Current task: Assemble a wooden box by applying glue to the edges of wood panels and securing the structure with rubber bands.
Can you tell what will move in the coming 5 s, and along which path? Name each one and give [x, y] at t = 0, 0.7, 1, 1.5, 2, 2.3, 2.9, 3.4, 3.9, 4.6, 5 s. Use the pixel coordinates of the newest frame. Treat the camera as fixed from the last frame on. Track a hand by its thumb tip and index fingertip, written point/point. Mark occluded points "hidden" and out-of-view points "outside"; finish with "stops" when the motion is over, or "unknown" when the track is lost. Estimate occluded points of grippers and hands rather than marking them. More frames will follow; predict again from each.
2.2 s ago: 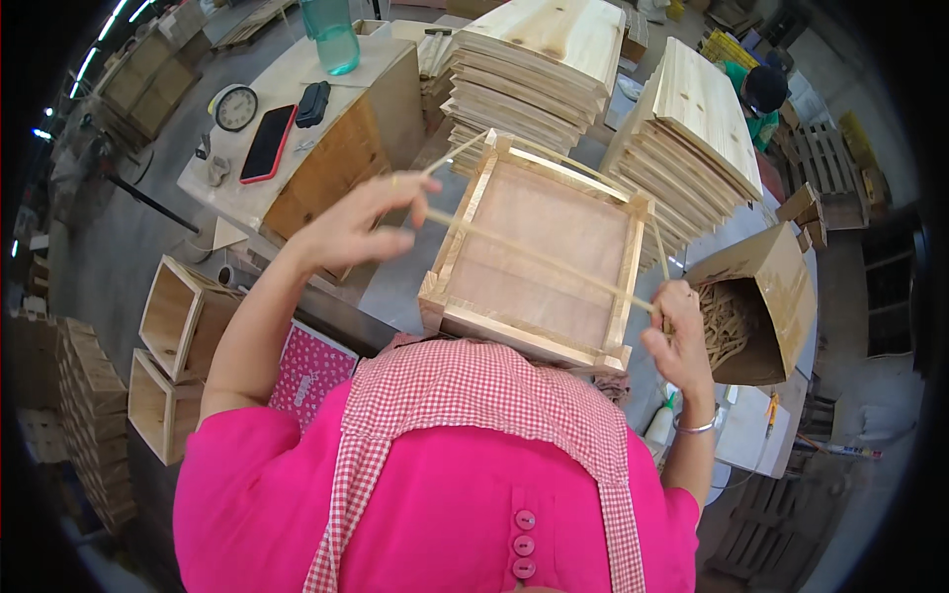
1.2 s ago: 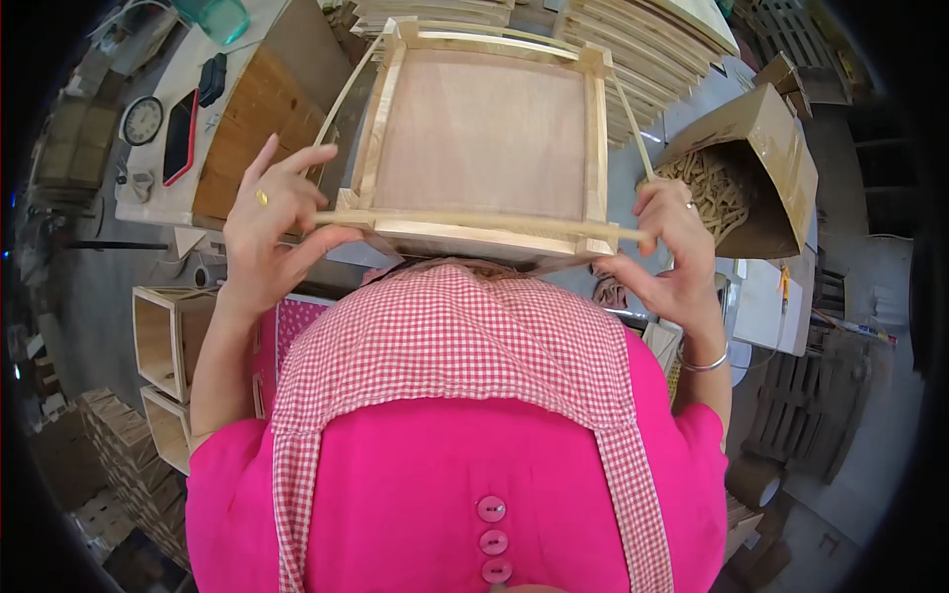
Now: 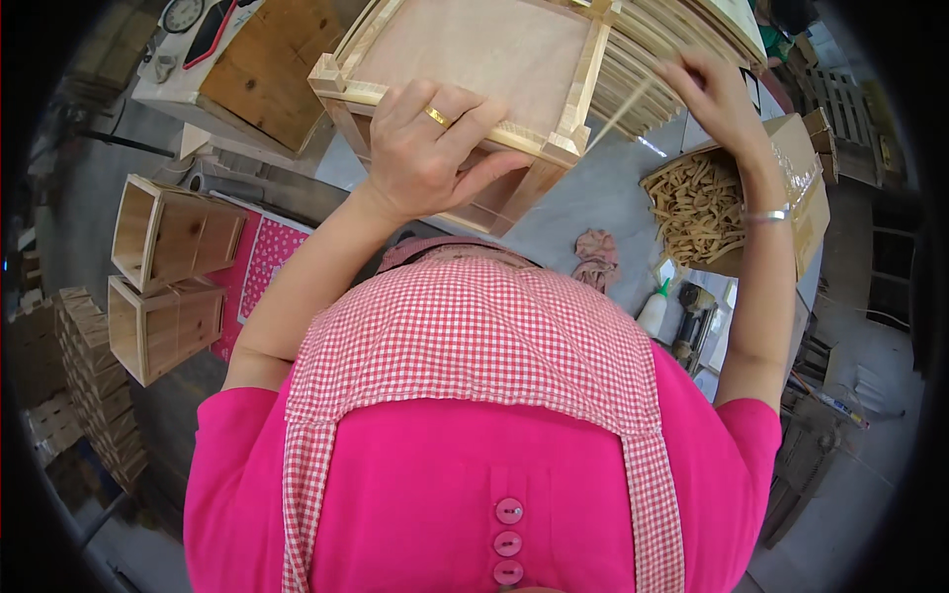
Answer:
wooden box: [467, 96] [471, 73] [471, 76] [477, 69] [494, 83] [506, 78] [513, 92] [527, 92] [501, 71] [469, 71] [481, 69]
tan rubber band: [615, 116] [630, 112] [456, 107] [464, 108] [481, 117] [493, 119] [574, 138] [571, 135] [494, 105] [422, 115] [458, 101]
tan rubber band: [467, 208] [467, 208] [467, 208] [432, 168] [455, 181] [451, 179] [429, 134] [423, 160] [443, 187] [474, 195] [459, 201]
left hand: [516, 161]/[502, 109] [524, 152]/[512, 101] [366, 8]/outside outside [387, 67]/[399, 75] [409, 82]/[412, 88] [436, 58]/[425, 71] [417, 116]/[424, 129] [424, 1]/[428, 2] outside outside
right hand: [650, 64]/[673, 76] [607, 196]/[609, 169] [641, 105]/[633, 87] [623, 58]/[627, 30] [610, 69]/[614, 44] [616, 64]/[615, 43] [650, 86]/[650, 73] [641, 86]/[648, 73] [613, 65]/[621, 43] [610, 209]/[590, 213] [508, 180]/[514, 148]

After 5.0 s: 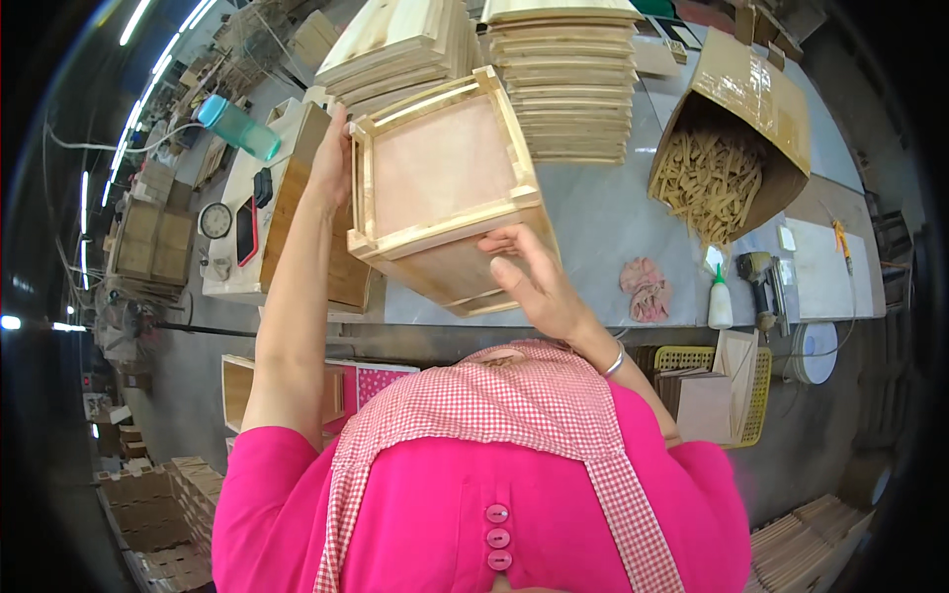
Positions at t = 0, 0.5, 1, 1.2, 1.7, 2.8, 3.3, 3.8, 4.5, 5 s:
wooden box: [448, 190] [448, 226] [461, 201] [462, 194] [469, 206] [457, 231] [494, 195] [480, 199] [466, 211] [457, 208]
tan rubber band: [445, 222] [454, 259] [470, 225] [469, 237] [473, 249] hidden hidden hidden hidden hidden
tan rubber band: [482, 296] [450, 331] [462, 303] hidden hidden hidden hidden hidden [416, 189] [413, 177]
left hand: [337, 111]/[376, 121] [366, 183]/[391, 178] [371, 174]/[388, 163] [377, 167]/[399, 154] [368, 190]/[398, 186] [335, 184]/[403, 176] [372, 224]/[410, 209] [373, 142]/[388, 142] [402, 99]/[399, 109] [402, 85]/[398, 95]
right hand: [495, 266]/[494, 238] [529, 164]/[529, 149] [538, 142]/[536, 122] [541, 137]/[536, 118] [577, 170]/[572, 164] [606, 262]/[572, 215] [613, 237]/[592, 227] [475, 160]/[471, 122] [399, 140]/[408, 89] [406, 134]/[416, 86]

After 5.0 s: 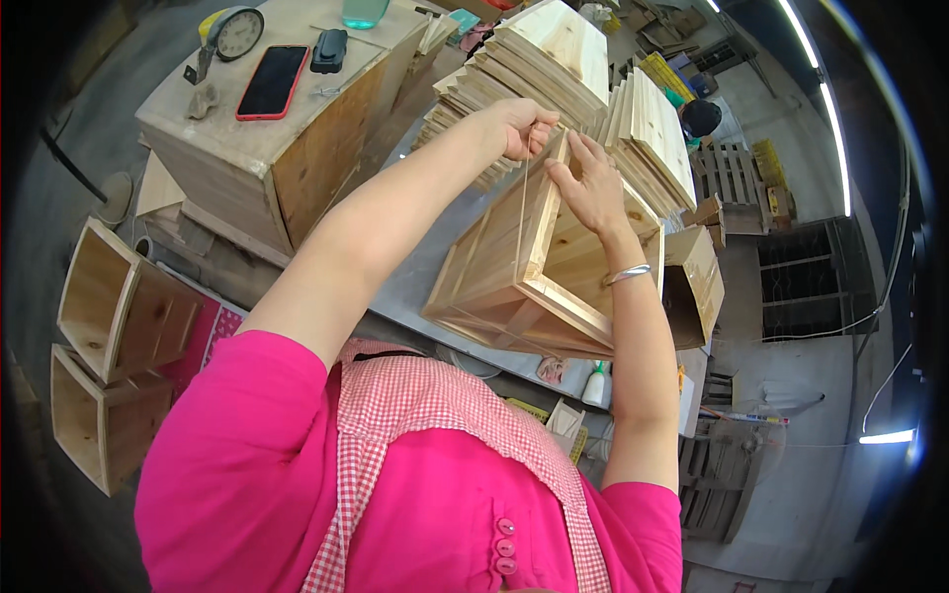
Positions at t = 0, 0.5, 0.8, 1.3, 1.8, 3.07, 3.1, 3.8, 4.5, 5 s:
wooden box: [546, 255] [550, 266] [548, 263] [547, 264] [552, 262] [555, 251] [557, 251] [583, 290] [531, 284] [202, 451]
tan rubber band: [523, 200] [505, 245] [500, 246] [510, 246] [501, 242] hidden hidden hidden hidden hidden
left hand: [556, 116]/[549, 121] [506, 175]/[519, 189] [500, 200]/[524, 215] [498, 256]/[503, 243] [494, 251]/[493, 253] [616, 219]/[622, 192] [618, 221]/[623, 193] [566, 193]/[537, 174] [475, 261]/[461, 240] [208, 501]/[185, 477]
right hand: [549, 166]/[575, 135] [549, 158]/[574, 126] [545, 159]/[571, 126] [547, 157]/[570, 124] [535, 154]/[561, 125] [648, 235]/[649, 215] [646, 236]/[648, 214] [629, 347]/[644, 292] [632, 339]/[638, 286] [289, 413]/[241, 365]

